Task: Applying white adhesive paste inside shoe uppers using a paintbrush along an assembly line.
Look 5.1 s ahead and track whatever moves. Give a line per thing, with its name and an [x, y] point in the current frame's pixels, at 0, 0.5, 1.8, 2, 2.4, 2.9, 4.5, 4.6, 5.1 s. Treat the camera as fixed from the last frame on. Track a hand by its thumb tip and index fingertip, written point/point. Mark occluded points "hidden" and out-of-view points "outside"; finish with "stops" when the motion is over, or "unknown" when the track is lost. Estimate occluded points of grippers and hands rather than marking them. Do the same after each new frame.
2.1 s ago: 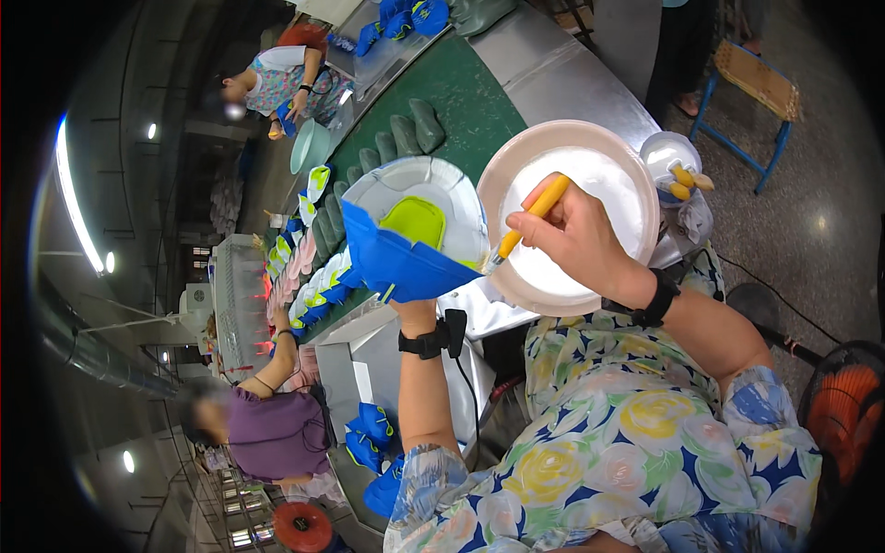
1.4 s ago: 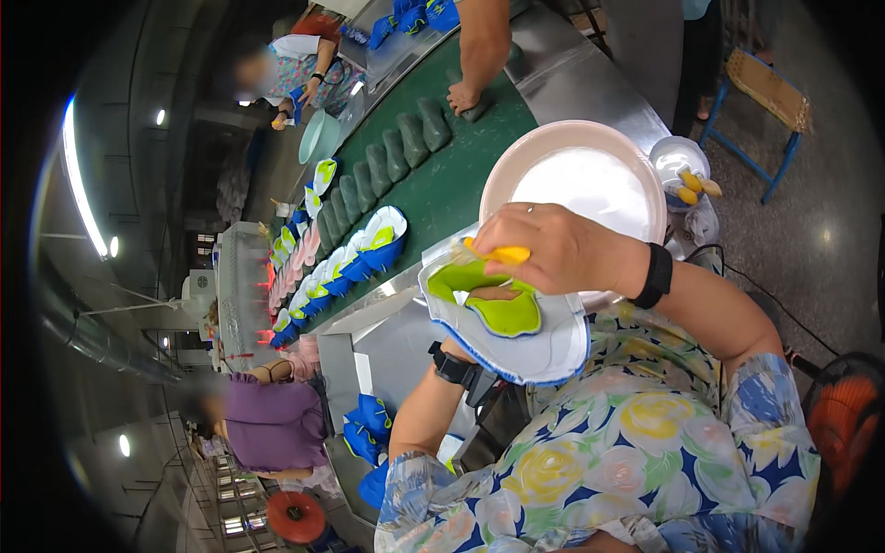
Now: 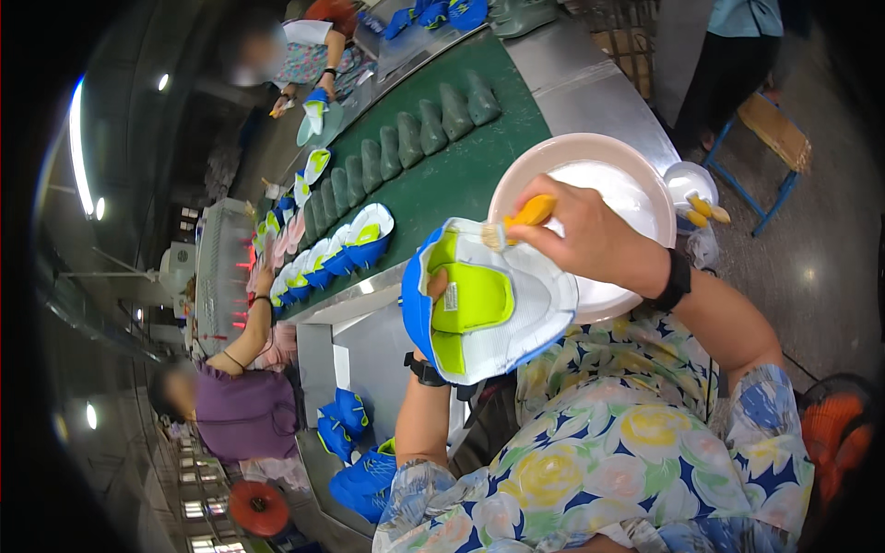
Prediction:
yellow-handled paintbrush: [520, 220] [588, 227] [600, 272] [589, 279] [623, 279] [602, 284] [571, 182] [572, 181] [552, 209]
blue shoe upper with lime lining: [484, 300] [407, 243] [372, 221] stops
blue shoe upper with lime lining: [347, 411] [347, 411] [342, 414] [321, 377] [373, 331] [368, 355] [456, 246] [454, 243] [435, 222]
blue shoe upper with lime lining: [333, 434] [333, 434] [334, 444] [325, 407] [421, 356] [430, 389] stops
left hand: [450, 269]/[449, 237] [387, 252]/[388, 240] [369, 422]/[350, 414] [368, 383]/[353, 373] [394, 374]/[398, 359] [362, 384]/[348, 368] [392, 223]/[417, 202] [390, 225]/[414, 201] [402, 234]/[392, 202]
right hand: [519, 237]/[528, 214] [589, 223]/[596, 211] [601, 261]/[605, 245] [591, 272]/[595, 255] [626, 272]/[626, 257] [604, 270]/[607, 258] [559, 183]/[575, 171] [561, 181]/[579, 170] [550, 194]/[563, 200]

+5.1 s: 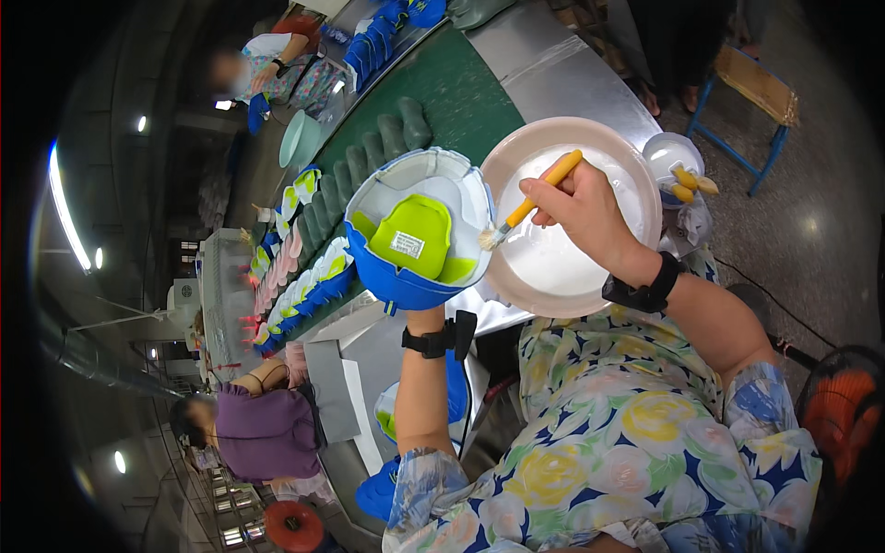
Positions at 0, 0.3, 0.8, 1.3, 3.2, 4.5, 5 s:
yellow-handled paintbrush: [531, 200] [521, 223] [474, 290] [499, 221] [597, 215] [533, 177] [540, 165]
blue shoe upper with lime lining: [419, 229] [410, 227] [493, 332] [491, 293] [355, 238] stops
blue shoe upper with lime lining: [455, 390] [455, 390] [455, 390] [455, 390] [455, 390] [413, 308] [434, 240]
left hand: [388, 247]/[374, 216] [388, 238]/[384, 208] [448, 259]/[473, 240] [465, 266]/[489, 248] [390, 254]/[381, 243] [365, 274]/[379, 253] [373, 230]/[398, 199]
right hand: [526, 186]/[542, 189] [514, 212]/[528, 209] [479, 314]/[470, 289] [498, 230]/[500, 206] [597, 210]/[597, 197] [533, 180]/[533, 163] [532, 170]/[543, 151]

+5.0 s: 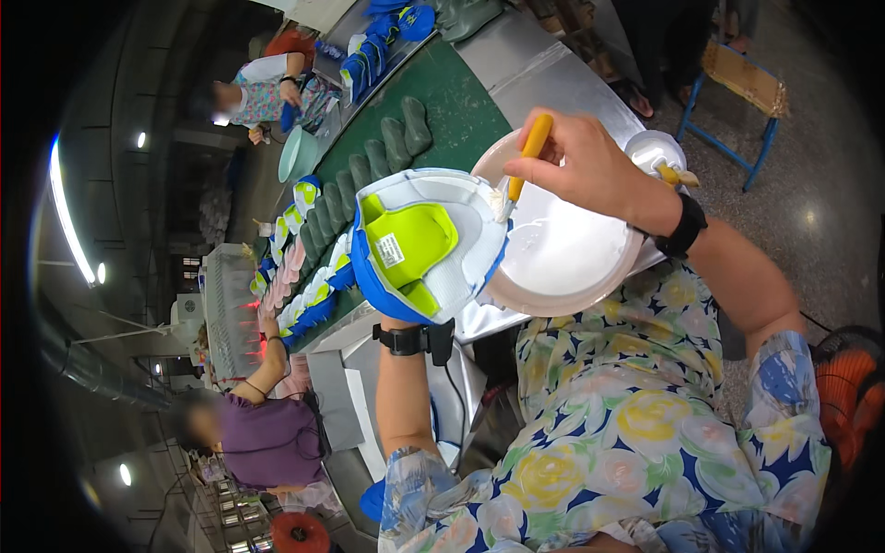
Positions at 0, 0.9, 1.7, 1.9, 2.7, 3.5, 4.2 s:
yellow-handled paintbrush: [521, 166] [509, 207] [479, 261] [497, 260] [478, 249] [519, 250] [471, 236]
blue shoe upper with lime lining: [426, 245] [429, 261] [477, 313] [466, 322] [461, 322] [470, 317] [438, 298]
left hand: [367, 237]/[390, 207] [383, 239]/[384, 221] [452, 280]/[479, 262] [437, 285]/[467, 266] [426, 299]/[457, 275] [420, 293]/[446, 268] [381, 251]/[396, 229]
right hand: [514, 171]/[524, 152] [510, 216]/[518, 190] [491, 279]/[480, 264] [505, 276]/[496, 260] [490, 267]/[481, 246] [524, 277]/[519, 261] [480, 250]/[474, 228]

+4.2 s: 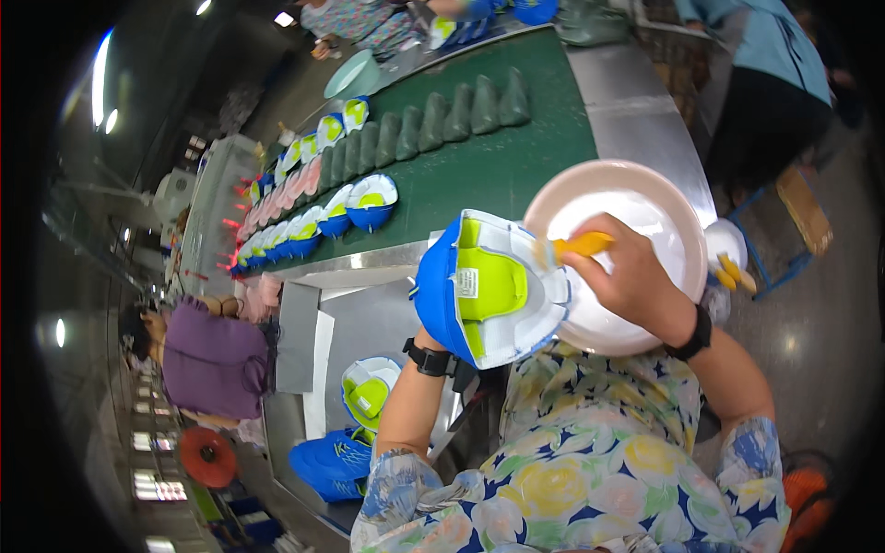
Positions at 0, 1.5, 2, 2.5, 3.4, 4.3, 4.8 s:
yellow-handled paintbrush: [570, 247] [587, 264] [597, 275] [613, 205] [603, 252] [584, 240] [603, 244]
blue shoe upper with lime lining: [488, 288] [397, 193] stops
blue shoe upper with lime lining: [371, 391] [428, 325] [423, 315] [534, 270] [507, 214] [539, 291] [526, 306]
left hand: [452, 216]/[470, 200] [429, 362]/[414, 329] [408, 303]/[406, 285] [480, 217]/[503, 206] [475, 210]/[457, 171] [513, 260]/[543, 258] [463, 267]/[493, 249]
right hand: [571, 264]/[577, 242] [585, 267]/[592, 254] [596, 291]/[596, 274] [607, 218]/[617, 198] [603, 240]/[613, 243] [580, 252]/[593, 231] [605, 262]/[609, 243]

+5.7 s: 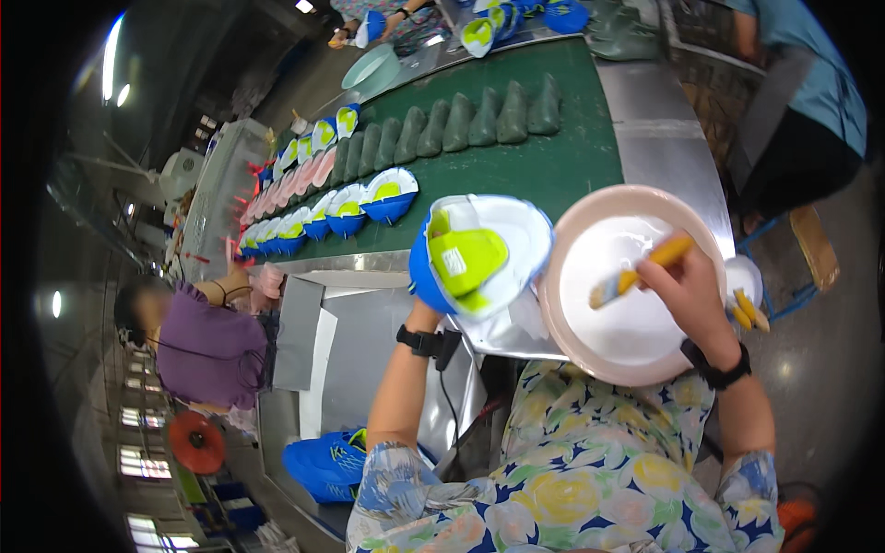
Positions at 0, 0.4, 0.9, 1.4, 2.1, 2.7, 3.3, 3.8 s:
yellow-handled paintbrush: [639, 271] [659, 300] [648, 312] [633, 327] [661, 309] [580, 309] [639, 237] [650, 235]
blue shoe upper with lime lining: [478, 256] [415, 197] stops
blue shoe upper with lime lining: [325, 465] [325, 465] [329, 459] [332, 408] [435, 327] [376, 335] [537, 300] [566, 295]
blue shoe upper with lime lining: hidden hidden [340, 495] [307, 390] [405, 268] [422, 289] stops
blue shoe upper with lime lining: hidden hidden hidden [311, 451] [347, 362] stops
left hand: [425, 251]/[448, 230] [409, 215]/[391, 215] [311, 459]/[285, 466] [337, 399]/[311, 398] [414, 326]/[415, 295] [346, 319]/[340, 299] [488, 238]/[508, 220] [494, 223]/[513, 210]
right hand: [641, 265]/[650, 261] [668, 291]/[673, 281] [660, 295]/[660, 289] [641, 317]/[643, 306] [661, 306]/[668, 297] [580, 320]/[584, 305] [640, 240]/[649, 223] [645, 242]/[663, 227]

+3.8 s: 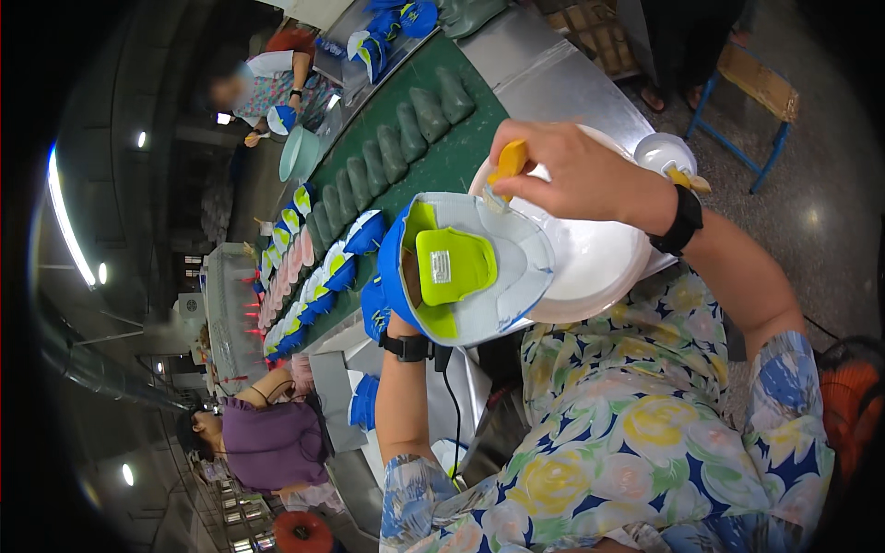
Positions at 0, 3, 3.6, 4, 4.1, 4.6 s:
yellow-handled paintbrush: [503, 174] [514, 234] [498, 270] [513, 255] [468, 243] [567, 205]
blue shoe upper with lime lining: [463, 267] [489, 324] [480, 314] [483, 309] [483, 312] [396, 240]
left hand: [397, 237]/[416, 217] [430, 290]/[456, 266] [423, 297]/[444, 275] [425, 298]/[444, 276] [427, 294]/[445, 272] [387, 255]/[393, 248]
right hand: [501, 183]/[514, 159] [512, 241]/[512, 224] [531, 280]/[512, 279] [521, 280]/[519, 263] [472, 257]/[480, 237] [571, 197]/[573, 184]

